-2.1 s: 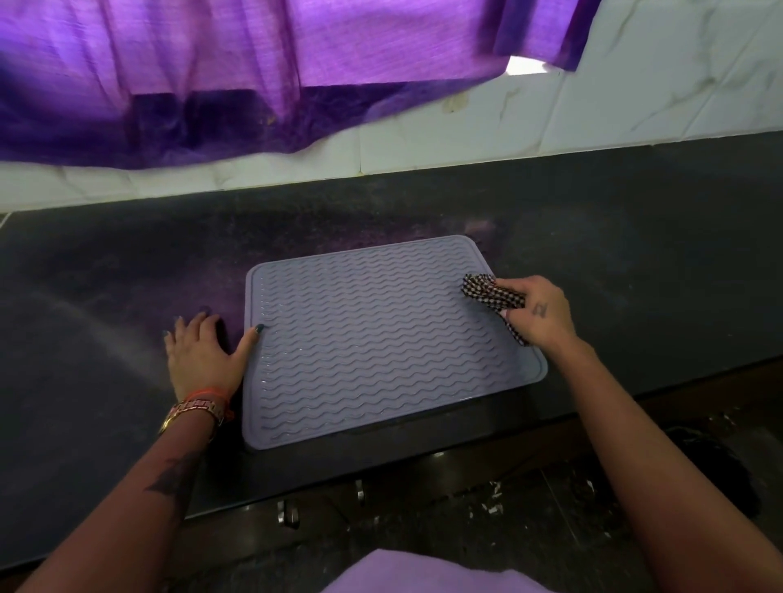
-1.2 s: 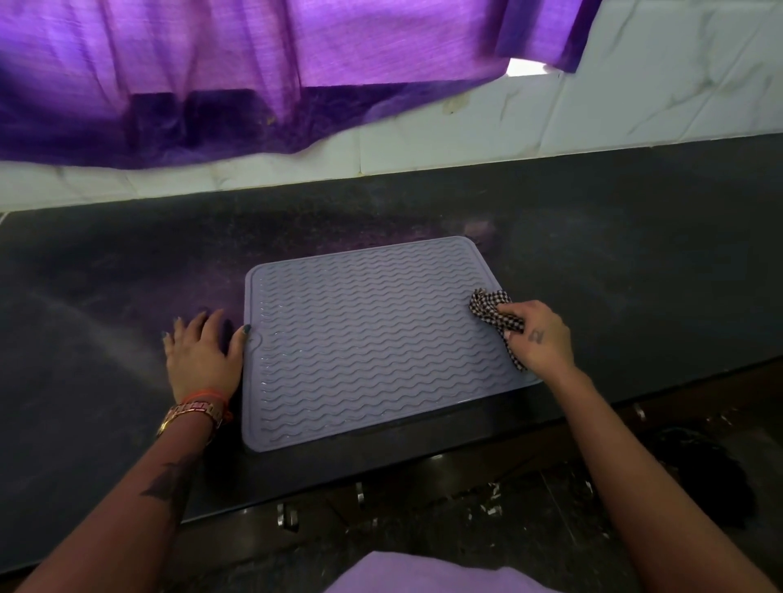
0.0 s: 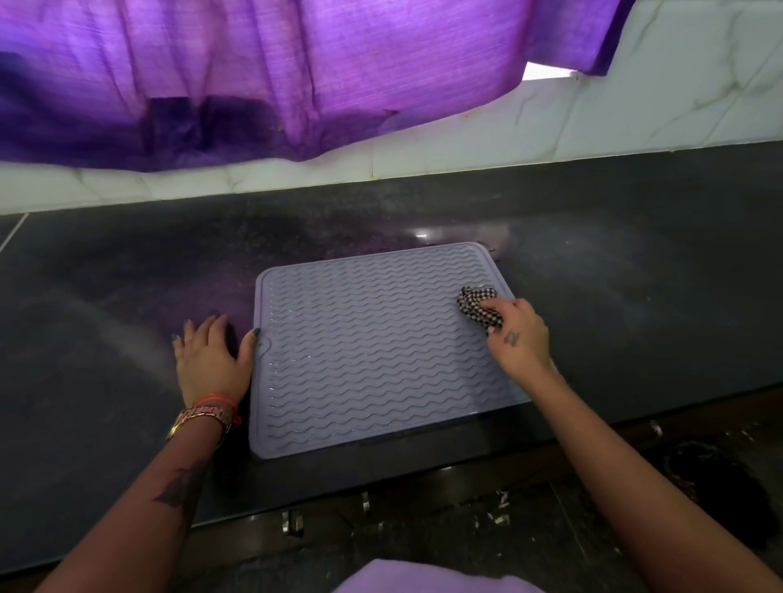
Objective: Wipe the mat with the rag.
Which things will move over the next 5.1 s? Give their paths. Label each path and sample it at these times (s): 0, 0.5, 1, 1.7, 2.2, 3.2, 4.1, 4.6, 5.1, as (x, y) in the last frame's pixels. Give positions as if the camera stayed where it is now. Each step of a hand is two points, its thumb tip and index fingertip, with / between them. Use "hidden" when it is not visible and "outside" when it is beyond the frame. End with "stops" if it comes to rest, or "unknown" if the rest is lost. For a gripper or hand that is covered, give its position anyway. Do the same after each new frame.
black and white checkered rag: (481, 307) (474, 282) (475, 259) (442, 246) (384, 286) (470, 271) (466, 241) (410, 246) (472, 231)
right hand: (494, 329)/(485, 302) (481, 288)/(476, 267) (486, 264)/(482, 245) (455, 262)/(443, 244) (390, 286)/(381, 269) (461, 287)/(489, 262) (474, 246)/(468, 232) (420, 252)/(410, 239) (473, 243)/(473, 228)

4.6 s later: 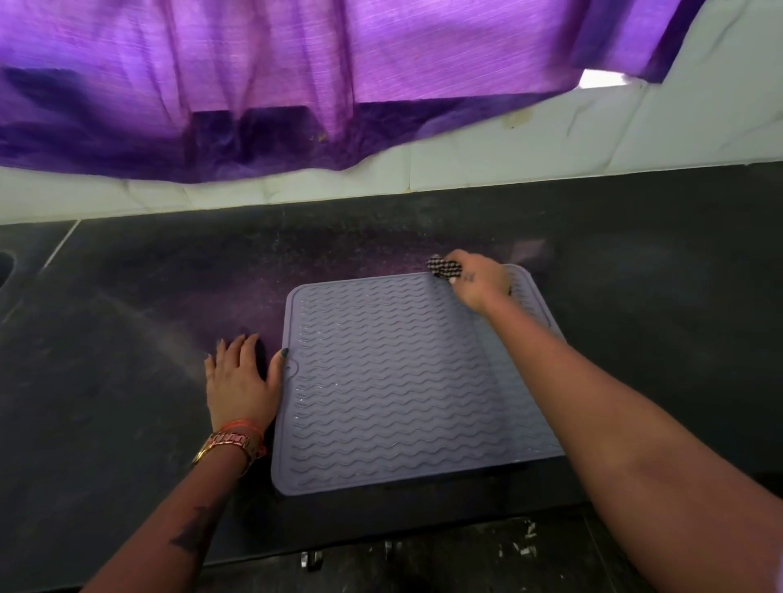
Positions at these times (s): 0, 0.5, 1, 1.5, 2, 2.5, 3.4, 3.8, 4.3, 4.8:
black and white checkered rag: (445, 268) (514, 254) (455, 286) (495, 303) (503, 275) (394, 301) (476, 268) (381, 275) (302, 292) (311, 301)
right hand: (456, 274)/(446, 259) (514, 267)/(515, 250) (454, 303)/(454, 278) (491, 324)/(497, 300) (500, 287)/(508, 269) (387, 323)/(396, 302) (472, 284)/(479, 276) (376, 295)/(382, 280) (319, 299)/(299, 270) (339, 301)/(303, 286)

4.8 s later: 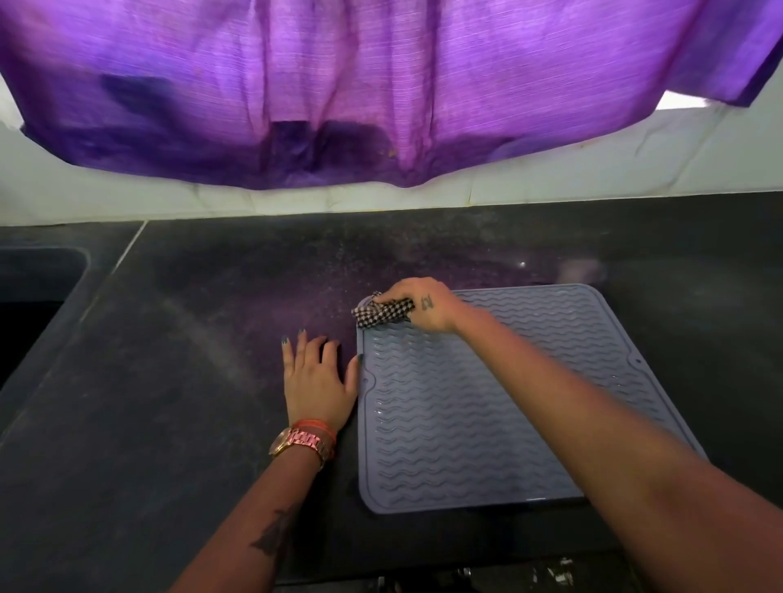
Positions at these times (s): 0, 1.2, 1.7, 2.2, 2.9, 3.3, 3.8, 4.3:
black and white checkered rag: (384, 313) (390, 381) (389, 391) (389, 414) (398, 474) (424, 504) (499, 489) (502, 436)
right hand: (412, 314)/(376, 297) (437, 400)/(384, 384) (435, 412)/(379, 394) (434, 438)/(377, 419) (450, 503)/(388, 491) (467, 531)/(415, 519) (540, 509)/(491, 497) (544, 447)/(503, 440)

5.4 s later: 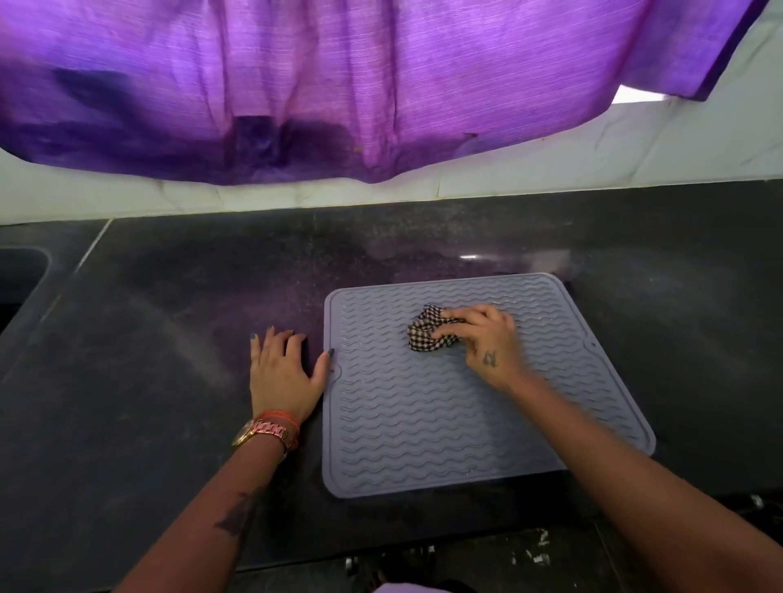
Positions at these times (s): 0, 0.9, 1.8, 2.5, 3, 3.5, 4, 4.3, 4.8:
black and white checkered rag: (434, 329) (442, 286) (490, 320) (509, 361) (519, 402) (519, 439) (538, 446) (523, 401) (520, 397)
right hand: (469, 336)/(433, 330) (473, 280)/(442, 276) (531, 331)/(499, 317) (547, 368)/(515, 359) (561, 414)/(529, 402) (562, 455)/(529, 445) (545, 461)/(531, 434) (538, 401)/(528, 381) (525, 418)/(513, 366)

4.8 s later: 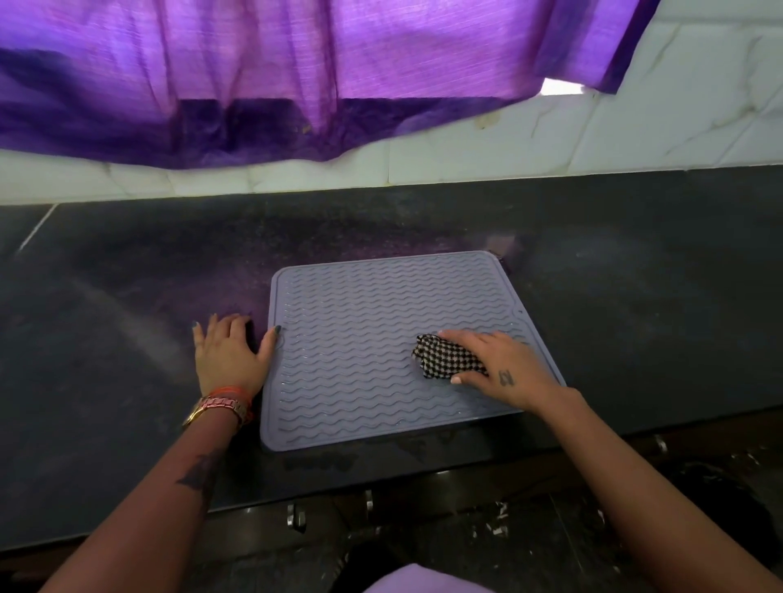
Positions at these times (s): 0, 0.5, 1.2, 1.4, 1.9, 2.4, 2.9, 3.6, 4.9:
black and white checkered rag: (448, 356) (439, 394) (477, 400) (488, 385) (476, 334) (458, 302) (448, 284) (437, 258) (480, 287)
right hand: (451, 374)/(442, 328) (452, 411)/(431, 381) (491, 416)/(471, 388) (494, 403)/(481, 374) (486, 346)/(471, 320) (469, 316)/(454, 293) (459, 298)/(441, 276) (452, 267)/(434, 249) (496, 300)/(481, 276)

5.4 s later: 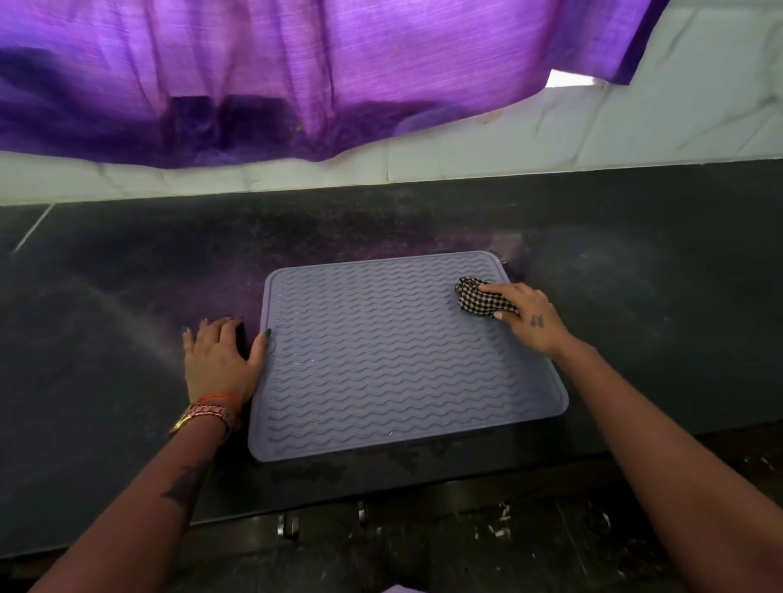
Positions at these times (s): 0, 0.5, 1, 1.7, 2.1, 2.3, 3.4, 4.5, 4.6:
black and white checkered rag: (486, 297) (494, 319) (498, 341) (497, 383) (481, 404) (474, 412) (391, 423) (265, 443) (263, 444)
right hand: (498, 313)/(481, 286) (511, 340)/(498, 311) (514, 358)/(498, 328) (515, 404)/(496, 377) (499, 423)/(478, 395) (493, 429)/(467, 402) (416, 434)/(388, 411) (289, 450)/(259, 429) (285, 452)/(254, 434)

